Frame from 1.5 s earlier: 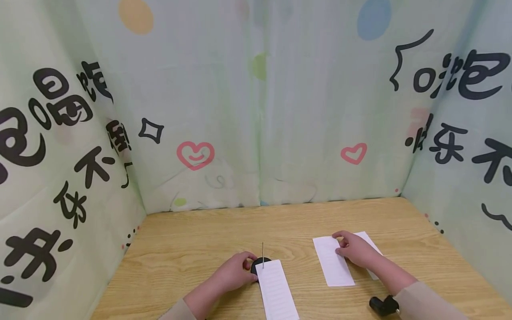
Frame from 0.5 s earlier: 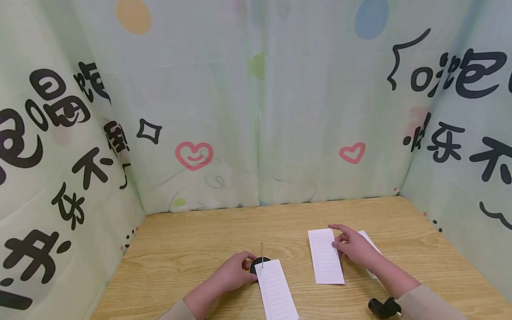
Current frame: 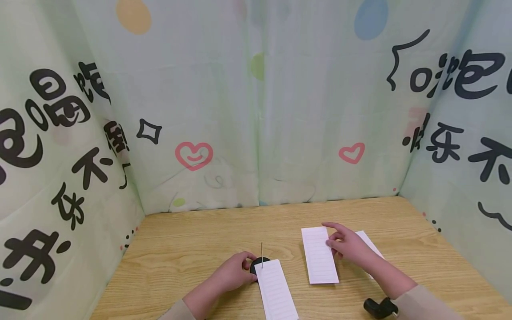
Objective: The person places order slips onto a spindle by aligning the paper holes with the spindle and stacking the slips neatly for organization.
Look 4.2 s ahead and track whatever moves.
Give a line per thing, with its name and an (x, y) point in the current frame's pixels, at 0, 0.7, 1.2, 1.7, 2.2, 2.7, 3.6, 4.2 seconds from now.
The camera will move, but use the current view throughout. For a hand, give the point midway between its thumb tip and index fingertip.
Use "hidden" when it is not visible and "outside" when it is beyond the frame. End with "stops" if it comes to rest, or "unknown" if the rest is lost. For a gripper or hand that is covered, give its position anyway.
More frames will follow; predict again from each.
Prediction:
white paper order slip: (319, 255) (309, 255) (302, 256) (294, 257) (287, 259) (285, 260) (281, 262) (277, 265)
left hand: (264, 266) (264, 266) (265, 266) (264, 266) (265, 264) (264, 262) (261, 247) (265, 237)
right hand: (329, 231) (319, 229) (312, 229) (304, 231) (297, 232) (295, 232) (291, 233) (286, 235)

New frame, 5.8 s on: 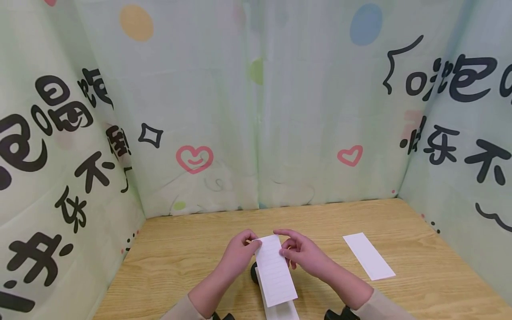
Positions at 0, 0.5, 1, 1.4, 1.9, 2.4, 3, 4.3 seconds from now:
white paper order slip: (275, 269) (275, 270) (275, 270) (275, 272) (276, 277) (276, 284) (277, 291) (278, 293)
left hand: (268, 240) (267, 241) (267, 240) (266, 242) (268, 247) (267, 255) (266, 264) (265, 263)
right hand: (283, 240) (283, 240) (283, 240) (283, 241) (284, 247) (284, 253) (283, 260) (283, 264)

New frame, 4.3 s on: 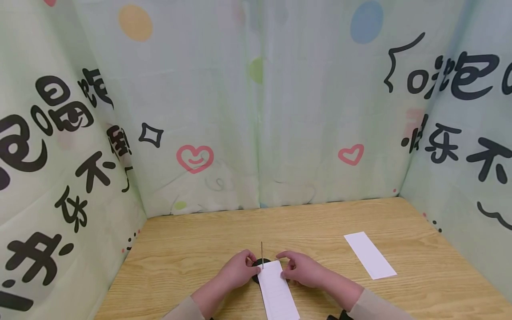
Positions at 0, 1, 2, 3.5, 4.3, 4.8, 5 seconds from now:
right hand: (284, 264) (311, 254) (347, 237) (367, 238) stops

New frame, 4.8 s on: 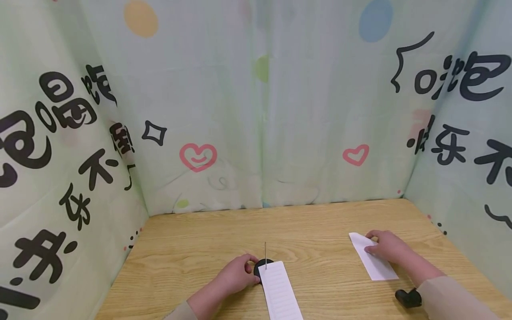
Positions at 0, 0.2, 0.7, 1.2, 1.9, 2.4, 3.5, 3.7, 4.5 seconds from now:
white paper order slip: (372, 258) (371, 259) (362, 258) (358, 259) (347, 256) (338, 257) (316, 261) (313, 261) (301, 259)
right hand: (370, 241) (369, 241) (369, 235) (364, 236) (352, 232) (342, 231) (320, 232) (317, 231) (306, 229)

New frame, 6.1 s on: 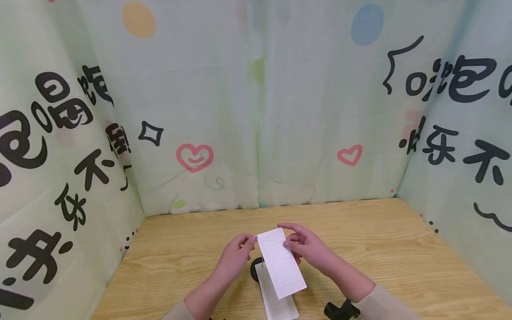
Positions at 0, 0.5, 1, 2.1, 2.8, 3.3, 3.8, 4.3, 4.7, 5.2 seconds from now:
white paper order slip: (281, 262) (277, 264) (277, 264) (277, 266) (275, 268) (275, 269) (276, 273) (277, 277) (277, 282) (277, 288)
left hand: (264, 236) (270, 237) (270, 237) (266, 238) (266, 239) (267, 239) (267, 244) (267, 248) (267, 253) (266, 258)
right hand: (287, 232) (283, 233) (283, 233) (282, 236) (281, 237) (281, 238) (281, 243) (282, 247) (283, 251) (283, 257)

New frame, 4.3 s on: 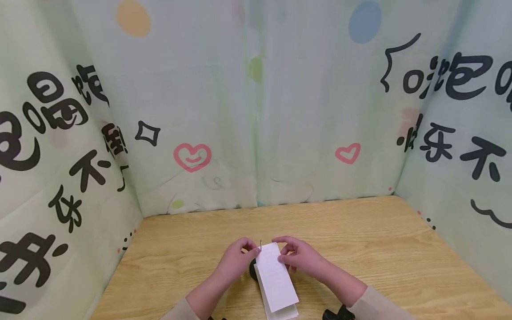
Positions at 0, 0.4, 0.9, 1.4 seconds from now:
white paper order slip: (276, 276) (276, 281) (276, 287) (276, 289)
left hand: (266, 248) (266, 252) (265, 257) (265, 262)
right hand: (281, 246) (282, 250) (282, 256) (281, 259)

